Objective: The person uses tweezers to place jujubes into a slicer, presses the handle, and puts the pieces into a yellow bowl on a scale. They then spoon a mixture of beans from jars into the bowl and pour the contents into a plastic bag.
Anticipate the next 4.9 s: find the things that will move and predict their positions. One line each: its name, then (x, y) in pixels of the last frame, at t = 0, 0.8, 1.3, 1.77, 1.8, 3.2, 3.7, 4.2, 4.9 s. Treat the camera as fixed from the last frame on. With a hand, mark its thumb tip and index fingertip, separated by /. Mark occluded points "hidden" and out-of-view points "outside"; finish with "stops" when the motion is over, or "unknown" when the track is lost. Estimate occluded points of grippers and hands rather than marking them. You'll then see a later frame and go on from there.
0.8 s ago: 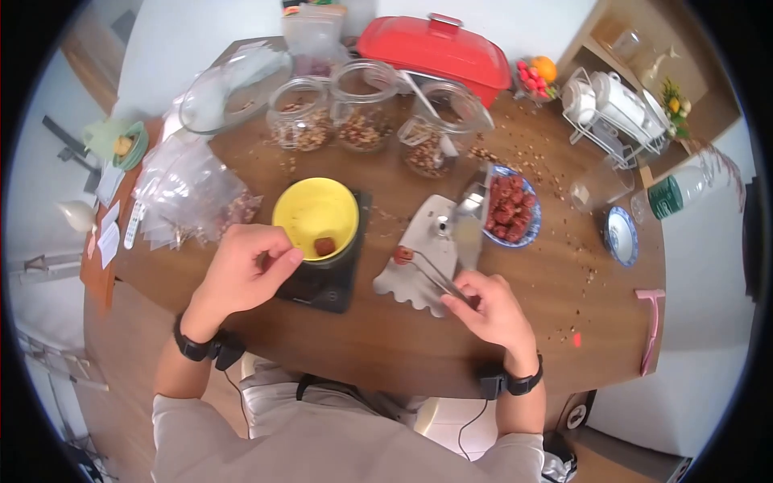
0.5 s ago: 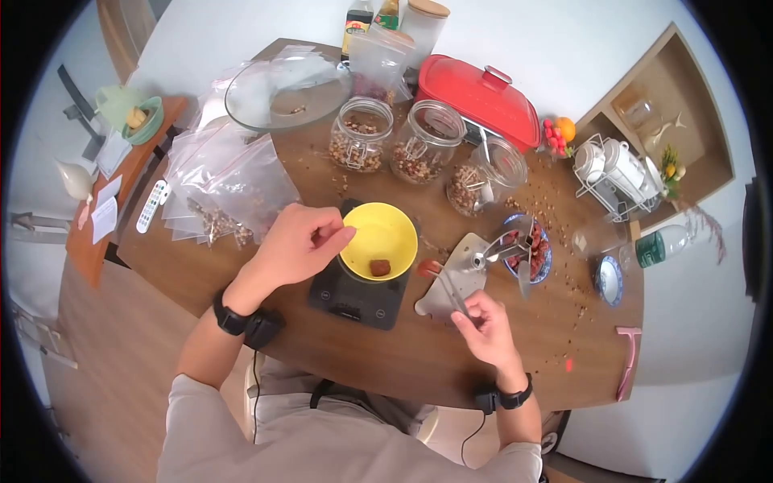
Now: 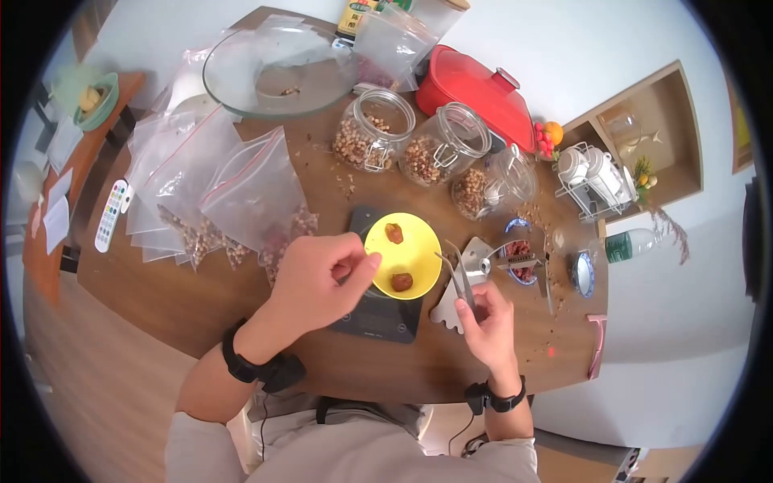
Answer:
metal tweezers: (459, 277) (530, 293) (540, 290) (477, 308) (473, 304) (471, 276) (462, 289) (463, 261) (463, 257)
red jujube piece: (402, 281) (402, 281) (402, 281) (402, 281) (402, 281) (402, 281) (403, 282) (403, 242) hidden
clear zip bag of bean mix: (262, 205) (262, 205) (262, 205) (262, 205) (262, 205) (335, 253) (343, 255) (343, 250) (316, 231)
left hand: (373, 258)/(351, 271) (380, 273)/(361, 282) (380, 267)/(361, 276) (230, 177)/(222, 171) (225, 174)/(219, 166) (363, 278)/(341, 221) (361, 256)/(356, 225) (350, 248)/(329, 226) (296, 200)/(283, 198)
right hand: (455, 301)/(466, 301) (524, 315)/(530, 314) (529, 317)/(532, 319) (478, 337)/(492, 329) (474, 331)/(489, 322) (479, 303)/(497, 284) (477, 304)/(491, 295) (475, 280)/(491, 272) (470, 287)/(491, 271)

